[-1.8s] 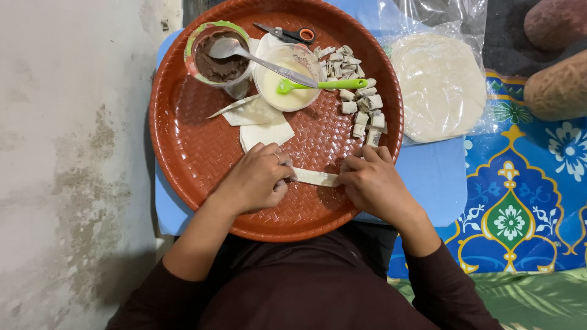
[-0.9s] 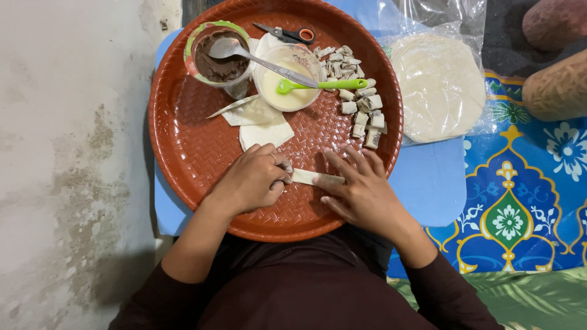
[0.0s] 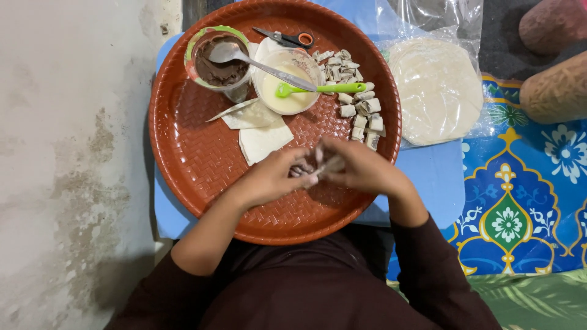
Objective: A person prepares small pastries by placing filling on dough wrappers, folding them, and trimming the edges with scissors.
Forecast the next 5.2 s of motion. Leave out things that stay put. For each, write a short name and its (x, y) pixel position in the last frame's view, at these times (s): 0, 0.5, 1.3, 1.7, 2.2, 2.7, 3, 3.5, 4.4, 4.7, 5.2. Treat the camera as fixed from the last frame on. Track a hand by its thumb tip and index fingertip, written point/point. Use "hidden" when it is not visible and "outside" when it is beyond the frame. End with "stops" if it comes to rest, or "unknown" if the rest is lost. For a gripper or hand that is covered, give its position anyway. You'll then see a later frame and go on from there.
folded filled pastry wrapper: (319, 170) (313, 147) (313, 151) (313, 152) (315, 152) (312, 149) (312, 148) (297, 137) (292, 136) (298, 134) (305, 156)
left hand: (312, 182)/(312, 160) (306, 166)/(306, 140) (310, 168)/(312, 142) (311, 179)/(314, 148) (308, 172)/(312, 147) (306, 161)/(311, 151) (305, 157)/(311, 153) (293, 141)/(294, 138) (289, 138)/(287, 133) (273, 127)/(291, 129) (302, 156)/(306, 146)
right hand: (323, 181)/(322, 160) (304, 157)/(320, 115) (322, 131)/(333, 112) (311, 146)/(330, 106) (323, 131)/(336, 104) (316, 136)/(337, 99) (313, 142)/(337, 97) (312, 147)/(301, 146) (307, 146)/(312, 126) (310, 143)/(321, 114) (313, 142)/(327, 110)

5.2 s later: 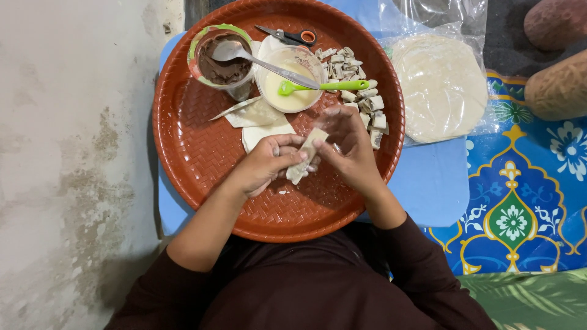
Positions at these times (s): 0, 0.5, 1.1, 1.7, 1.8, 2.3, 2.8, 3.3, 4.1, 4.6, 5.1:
folded filled pastry wrapper: (306, 155) (295, 138) (298, 133) (298, 133) (297, 134) (300, 138) (303, 137) (300, 135) (291, 138) (296, 138) (298, 139)
left hand: (303, 155)/(308, 145) (287, 141)/(289, 124) (289, 145)/(291, 127) (288, 143)/(295, 132) (284, 137)/(294, 134) (293, 142)/(300, 140) (303, 157)/(305, 143) (293, 150)/(298, 139) (288, 135)/(290, 134) (290, 137)/(293, 134) (293, 141)/(297, 138)
right hand: (315, 141)/(329, 109) (307, 150)/(293, 149) (303, 148)/(313, 140) (308, 144)/(321, 122) (308, 147)/(318, 124) (309, 146)/(324, 120) (310, 144)/(323, 120) (321, 152)/(308, 144) (302, 154)/(297, 156) (304, 153)/(303, 148) (303, 150)/(304, 146)

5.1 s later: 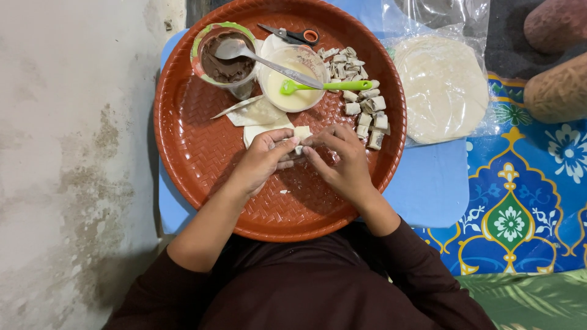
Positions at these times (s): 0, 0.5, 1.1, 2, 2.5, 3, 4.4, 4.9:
folded filled pastry wrapper: (301, 138) (300, 136) (300, 139) (300, 145) (305, 147) (303, 143) (308, 156) (309, 143)
left hand: (295, 141)/(299, 137) (292, 141)/(296, 136) (296, 140)/(298, 141) (293, 143)/(302, 141) (305, 153)/(312, 147) (304, 148)/(308, 140) (303, 156)/(300, 136) (307, 151)/(298, 129)
right hand: (306, 149)/(307, 145) (313, 151)/(305, 143) (309, 149)/(304, 150) (308, 151)/(307, 146) (313, 146)/(319, 141) (309, 148)/(314, 141) (319, 138)/(323, 120) (312, 150)/(322, 121)

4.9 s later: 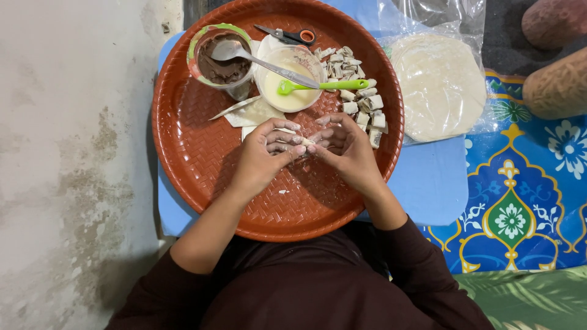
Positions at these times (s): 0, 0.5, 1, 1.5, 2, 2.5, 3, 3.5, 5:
folded filled pastry wrapper: (306, 143) (307, 141) (308, 142) (305, 138) (305, 139) (293, 128) (291, 125) (290, 125) (290, 131)
green silicone pastry brush: (323, 85) (323, 85) (323, 85) (323, 85) (323, 85) (322, 76) (323, 55) (324, 53) (354, 124)
left hand: (304, 151)/(295, 129) (302, 150)/(298, 127) (311, 150)/(294, 118) (300, 144)/(298, 127) (293, 139)/(297, 133) (283, 131)/(283, 121) (282, 130)/(281, 118) (283, 131)/(282, 119) (283, 126)/(285, 123)
right hand: (309, 149)/(319, 120) (311, 150)/(321, 118) (315, 146)/(325, 119) (311, 149)/(322, 125) (318, 140)/(325, 117) (332, 69)/(330, 63) (337, 61)/(334, 56) (345, 50)/(353, 51) (415, 112)/(397, 119)

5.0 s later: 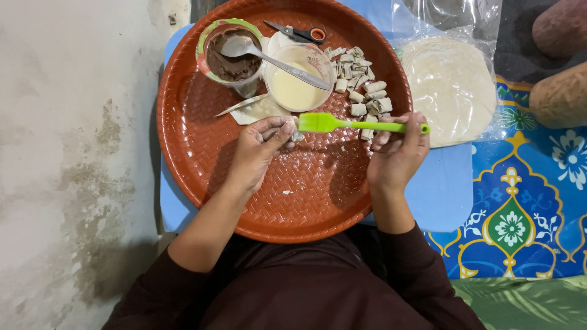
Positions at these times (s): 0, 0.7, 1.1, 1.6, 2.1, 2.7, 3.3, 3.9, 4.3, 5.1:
folded filled pastry wrapper: (296, 130) (298, 128) (302, 132) (304, 136) (304, 141) (309, 144) (309, 140) stops
green silicone pastry brush: (361, 126) (329, 92) stops
left hand: (289, 125)/(291, 122) (287, 126)/(289, 114) (301, 139)/(290, 113) (309, 142)/(302, 117) (303, 143)/(302, 133) (307, 146)/(300, 141) (308, 143)/(303, 130) (306, 143)/(296, 121) (305, 143)/(295, 118) (307, 145)/(293, 113)
right hand: (423, 116)/(405, 122) (373, 101)/(395, 93) (314, 139)/(311, 133) (311, 143)/(316, 137) (309, 148)/(312, 142) (307, 153)/(314, 143) (310, 147)/(315, 138) (312, 144)/(315, 138) (309, 145)/(314, 137) (308, 149)/(306, 134)

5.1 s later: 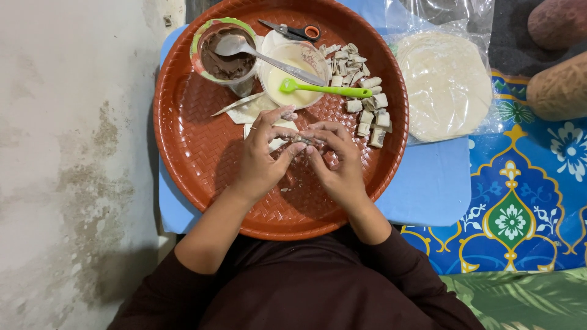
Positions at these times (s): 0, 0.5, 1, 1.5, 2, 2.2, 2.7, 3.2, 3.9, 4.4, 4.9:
folded filled pastry wrapper: (303, 139) (299, 137) (301, 138) (351, 146) (368, 157) (369, 153) (369, 153) hidden hidden hidden hidden
triangular dough wrapper: (238, 104) (238, 104) (238, 104) (238, 104) (238, 104) (238, 104) (238, 104) (238, 104) (242, 101) (265, 113) (302, 146)
left hand: (304, 143)/(290, 110) (294, 140)/(278, 108) (294, 136)/(278, 106) (287, 130)/(282, 112) (287, 135)/(286, 122) (286, 135)/(286, 123) (273, 134)/(271, 121) (252, 128)/(242, 110) (252, 120)/(252, 113) (258, 120)/(258, 115) (288, 137)/(294, 125)
right hand: (306, 147)/(303, 132) (331, 129)/(309, 92) (314, 141)/(316, 114) (355, 147)/(356, 124) (372, 153)/(370, 140) (378, 144)/(376, 133) (373, 146)/(377, 135) (318, 134)/(318, 120) (319, 142)/(317, 125) (319, 144)/(318, 126) (318, 134)/(315, 125)

